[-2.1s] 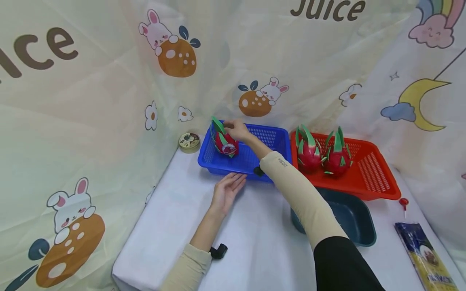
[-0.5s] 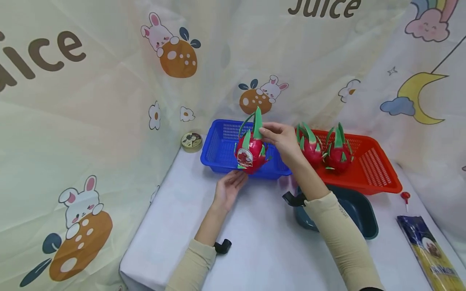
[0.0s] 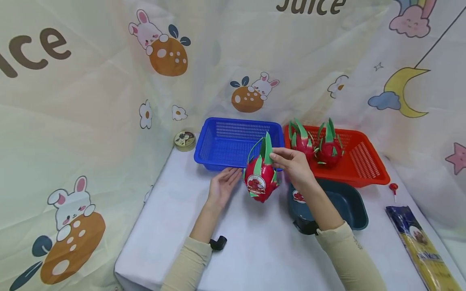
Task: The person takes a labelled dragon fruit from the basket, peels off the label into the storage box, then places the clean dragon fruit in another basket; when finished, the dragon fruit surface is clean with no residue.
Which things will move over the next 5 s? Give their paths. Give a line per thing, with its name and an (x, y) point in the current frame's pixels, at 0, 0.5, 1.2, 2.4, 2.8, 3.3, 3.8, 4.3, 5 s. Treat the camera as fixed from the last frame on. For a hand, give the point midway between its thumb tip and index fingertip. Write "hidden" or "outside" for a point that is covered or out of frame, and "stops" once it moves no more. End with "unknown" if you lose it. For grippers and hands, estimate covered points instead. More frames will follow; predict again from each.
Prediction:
red dragon fruit with green leaves: (261, 179) (258, 198) (259, 201) stops
red and white fruit label: (256, 185) (253, 205) (264, 206) (264, 206) (264, 205) (269, 195) (292, 190) (314, 182) (335, 197)
left hand: (231, 170) (231, 169) (239, 171) (248, 180) stops
right hand: (273, 152) (268, 174) (272, 178) (271, 199) (269, 198) (277, 191) (302, 182) (324, 174) (342, 189)

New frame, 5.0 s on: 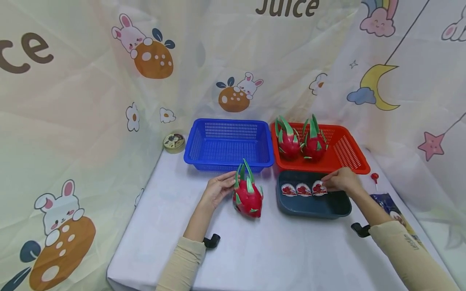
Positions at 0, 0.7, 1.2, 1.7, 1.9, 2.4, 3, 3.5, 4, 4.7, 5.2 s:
red dragon fruit with green leaves: (248, 199) (248, 199) (248, 199) (247, 199) (247, 199) (246, 200) (252, 200) (282, 176) (316, 153) (336, 148) (336, 157)
left hand: (237, 177) (236, 177) (237, 177) (236, 177) (236, 177) (234, 176) (237, 175) (256, 173) (273, 169) (278, 167) (278, 166)
right hand: (326, 181) (332, 185) (307, 179) (264, 173) (257, 172) (252, 174) (257, 174) (295, 149) (336, 126) (356, 125) (354, 139)

